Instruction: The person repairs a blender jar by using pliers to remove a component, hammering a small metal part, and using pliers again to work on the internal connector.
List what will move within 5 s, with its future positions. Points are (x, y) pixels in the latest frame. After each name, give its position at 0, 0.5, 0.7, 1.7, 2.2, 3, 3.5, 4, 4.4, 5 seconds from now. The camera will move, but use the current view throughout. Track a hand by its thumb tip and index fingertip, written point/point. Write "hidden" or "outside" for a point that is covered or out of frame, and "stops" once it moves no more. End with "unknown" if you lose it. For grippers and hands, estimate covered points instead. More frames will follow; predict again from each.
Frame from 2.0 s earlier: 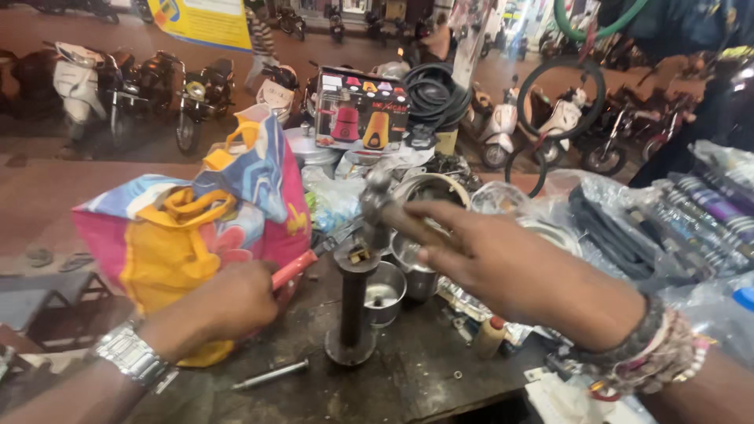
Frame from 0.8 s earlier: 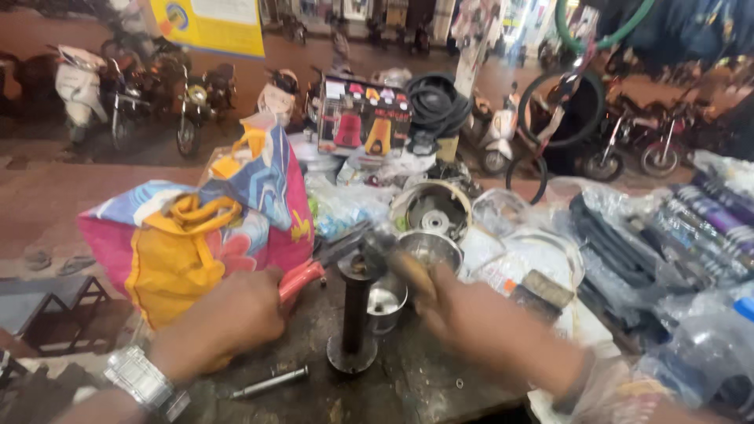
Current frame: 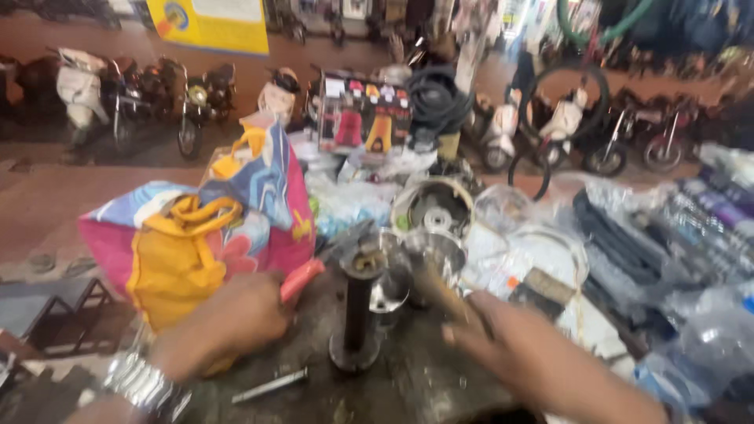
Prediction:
wooden-handled hammer: (442, 294) hidden hidden (468, 403) stops
red-handled pliers: (311, 269) (420, 317) (428, 339) (422, 328) (424, 333) (422, 333) (413, 326) (438, 355) (441, 358) (428, 342)
small metal blender blade assembly: (366, 261) hidden hidden (447, 287) (449, 293) (439, 291) (432, 282) hidden hidden hidden
dark brown cloth: hidden hidden hidden outside outside (507, 373) (466, 373) (469, 304) (471, 330) (571, 331)
left hand: (291, 307)/(284, 298) (428, 372)/(407, 352) (445, 386)/(429, 374) (446, 372)/(431, 377) (448, 372)/(433, 376) (446, 365)/(442, 370) (435, 366)/(428, 358) (453, 379)/(435, 351) (437, 391)/(430, 363) (424, 378)/(409, 351)
right hand: (460, 341)/(476, 331) (435, 407)/(442, 397) (457, 376)/(467, 362) outside outside/(663, 398) (534, 389)/(539, 343) (455, 398)/(462, 353) (482, 290)/(490, 273) (486, 290)/(469, 294) (594, 314)/(606, 301)

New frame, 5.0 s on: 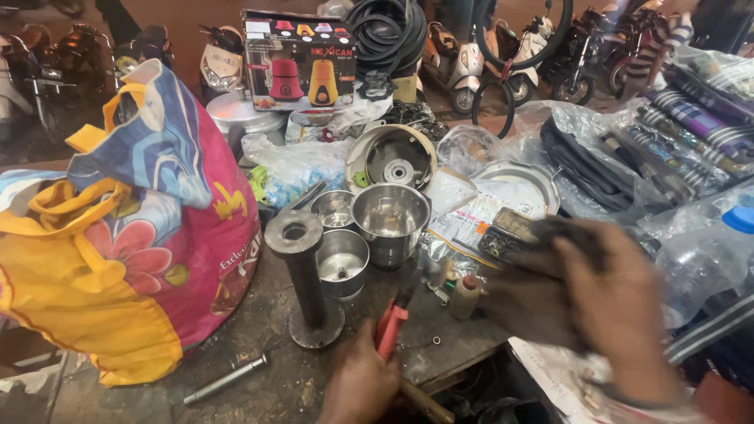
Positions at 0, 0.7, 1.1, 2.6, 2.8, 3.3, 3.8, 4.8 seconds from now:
red-handled pliers: (395, 313) (392, 305) (405, 317) (378, 318) (356, 327) hidden hidden hidden
small metal blender blade assembly: hidden (422, 258) (445, 278) (444, 280) (431, 286) (393, 293) (379, 284) (397, 289)
dark brown cloth: (544, 283) (676, 380) stops
small oil bottle with red cap: (465, 297) (465, 297) (465, 297) (465, 297) (465, 297) (465, 297) (465, 297) (414, 272)
left hand: (395, 352)/(378, 324) (395, 343)/(369, 321) (396, 363)/(389, 339) (384, 336)/(368, 310) (406, 299)/(418, 301) (382, 285)/(392, 284) (375, 282)/(379, 272) (400, 299)/(392, 284)
right hand: (569, 260)/(581, 243) (466, 295)/(482, 254) (431, 296)/(442, 259) (436, 299)/(444, 265) (422, 305)/(431, 271) (419, 307)/(432, 269) (418, 364)/(422, 353) (424, 287)/(422, 276)

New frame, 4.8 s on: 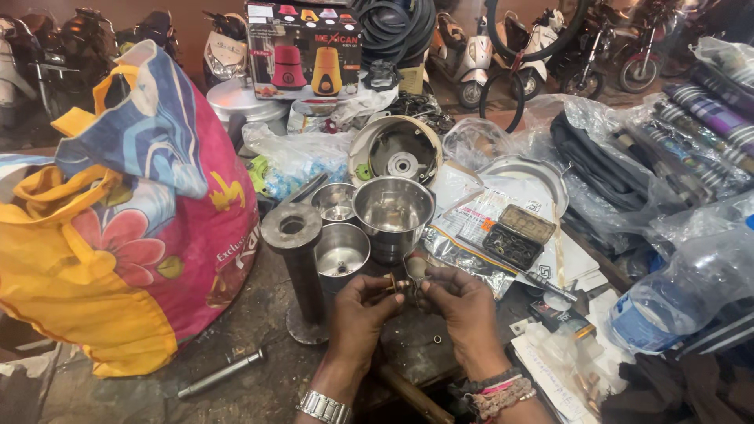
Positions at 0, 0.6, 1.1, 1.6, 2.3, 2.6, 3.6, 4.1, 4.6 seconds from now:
small metal blender blade assembly: (398, 286) (405, 289) (402, 289) (412, 294) (415, 294) (417, 292) (416, 290) (416, 291) (400, 284)
left hand: (401, 297)/(393, 282) (409, 302)/(401, 289) (386, 293)/(387, 289) (397, 300)/(397, 294) (398, 298)/(403, 290) (401, 297)/(404, 292) (400, 294)/(403, 289) (399, 294)/(400, 288) (384, 294)/(392, 288)
right hand: (426, 285)/(425, 273) (436, 283)/(427, 278) (431, 311)/(437, 304) (430, 286)/(431, 276) (428, 292)/(424, 277) (428, 290)/(436, 274) (426, 283)/(433, 258) (428, 283)/(436, 258) (416, 284)/(447, 274)

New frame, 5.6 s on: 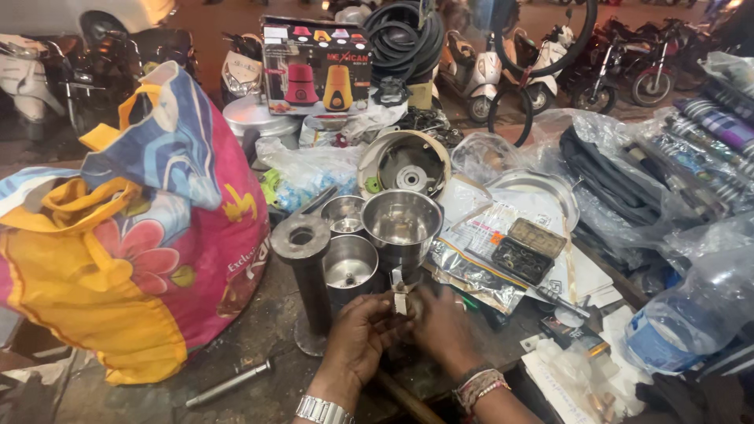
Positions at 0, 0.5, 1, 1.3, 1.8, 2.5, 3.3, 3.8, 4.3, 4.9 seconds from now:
small metal blender blade assembly: (399, 292) (406, 290) (404, 291) (418, 298) (415, 297) (420, 296) (405, 297) (436, 290) (425, 300) (425, 299)
small oil bottle with red cap: (416, 303) (457, 300) (475, 294) stops
left hand: (383, 302)/(391, 296) (389, 300)/(400, 293) (392, 295)/(407, 294) (402, 303)/(410, 297) (403, 301)/(408, 297) (408, 299)/(412, 293) (402, 298)/(418, 291) (393, 292)/(396, 290) (418, 300)/(419, 291) (415, 295)/(418, 284)
right hand: (415, 306)/(421, 278) (447, 305)/(474, 269) (468, 272)/(480, 253) (419, 295)/(430, 286) (412, 302)/(425, 283) (423, 296)/(431, 290) (436, 315)/(427, 289) (449, 308)/(448, 277) (449, 308)/(436, 295) (450, 304)/(433, 298)

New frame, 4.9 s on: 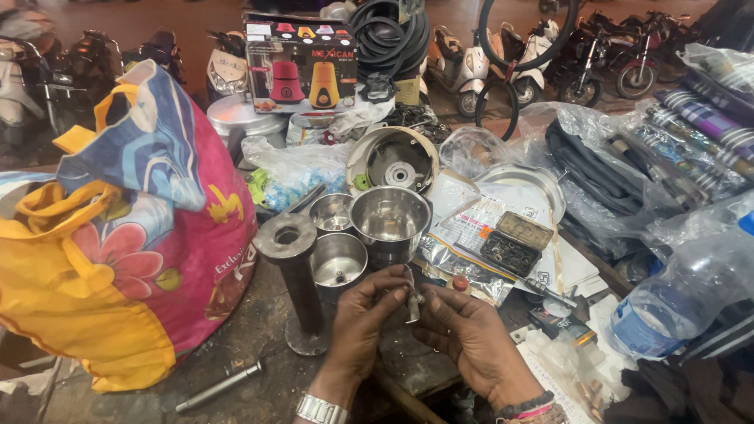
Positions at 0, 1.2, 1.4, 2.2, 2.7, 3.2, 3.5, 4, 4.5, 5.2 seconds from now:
red-handled pliers: hidden hidden hidden hidden hidden hidden (356, 367) (367, 351) (407, 304) (433, 348)
small metal blender blade assembly: (412, 296) (411, 296) (411, 295) (413, 295) (411, 290) (406, 311) (380, 286) (371, 286) (371, 276) (378, 275)
left hand: (402, 293)/(405, 282) (402, 296)/(404, 286) (405, 296)/(405, 288) (406, 297)/(409, 289) (403, 294)/(406, 285) (387, 285)/(413, 285) (369, 269)/(376, 252) (358, 265)/(372, 267) (355, 260)/(365, 258) (371, 263)/(372, 263)
right hand: (438, 300)/(421, 295) (434, 306)/(421, 293) (435, 303)/(420, 290) (437, 300)/(421, 291) (428, 307)/(423, 281) (417, 315)/(418, 275) (380, 377)/(383, 378) (350, 357)/(382, 321) (408, 318)/(402, 333) (460, 414)/(434, 375)

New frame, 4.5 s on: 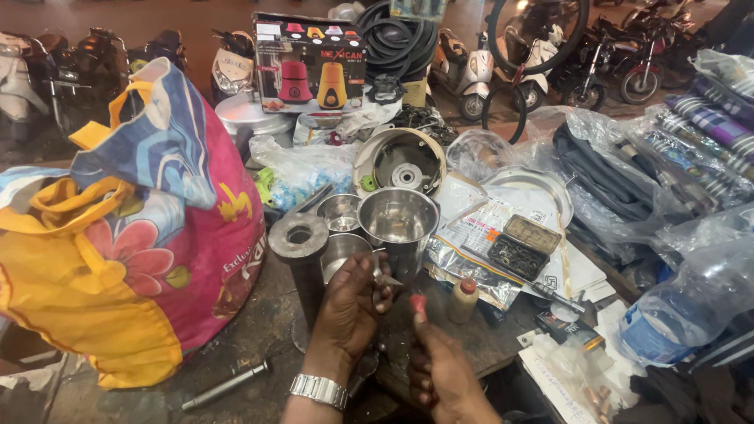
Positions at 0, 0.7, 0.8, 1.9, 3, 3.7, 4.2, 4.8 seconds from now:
red-handled pliers: (418, 306) (444, 351) (448, 353) (456, 361) (455, 374) (442, 371) (450, 373) (442, 374)
small metal blender blade assembly: (383, 278) (390, 277) (391, 278) (397, 294) (409, 309) stops
left hand: (368, 261)/(377, 260) (382, 265)/(384, 265) (384, 266)/(385, 265) (419, 285)/(416, 287) (416, 288)/(414, 289) stops
right hand: (418, 320)/(412, 335) (471, 417)/(444, 378) (467, 420)/(441, 376) (469, 423)/(462, 362) outside/(461, 376) (487, 415)/(435, 395) outside/(451, 391) (482, 416)/(432, 397)

